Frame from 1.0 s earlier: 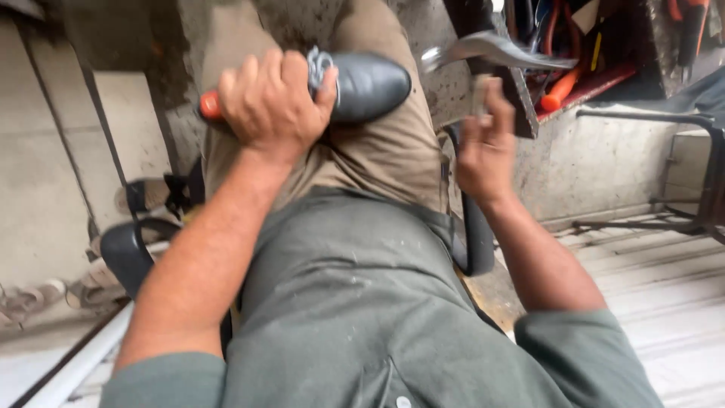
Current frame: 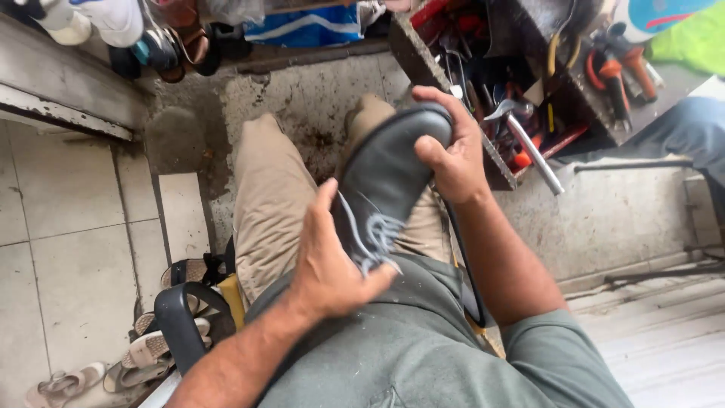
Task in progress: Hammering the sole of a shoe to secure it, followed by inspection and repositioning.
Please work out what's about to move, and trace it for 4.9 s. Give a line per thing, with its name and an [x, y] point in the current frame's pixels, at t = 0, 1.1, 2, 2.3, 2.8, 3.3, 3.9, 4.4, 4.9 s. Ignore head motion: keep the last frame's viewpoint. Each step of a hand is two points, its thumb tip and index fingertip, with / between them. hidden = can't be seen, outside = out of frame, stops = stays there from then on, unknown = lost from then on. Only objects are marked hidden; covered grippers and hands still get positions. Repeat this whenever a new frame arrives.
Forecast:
black lace-up shoe with orange last: [385, 187] [299, 233] [293, 248] [304, 251] [337, 219] [357, 205] [332, 164] [334, 162] [320, 143]
left hand: [392, 268]/[332, 175] [290, 176]/[272, 142] [163, 119]/[265, 154] [251, 136]/[273, 142] [281, 163]/[310, 162] [331, 161]/[333, 148] [301, 137]/[311, 140] [316, 134]/[309, 139] [322, 161]/[309, 141]
right hand: [418, 143]/[422, 90] [328, 291]/[327, 176] [370, 293]/[322, 199] [369, 283]/[328, 197] [362, 246]/[349, 188] [371, 201]/[364, 181] [336, 160]/[340, 152] [342, 160]/[346, 153] [324, 188]/[337, 149]

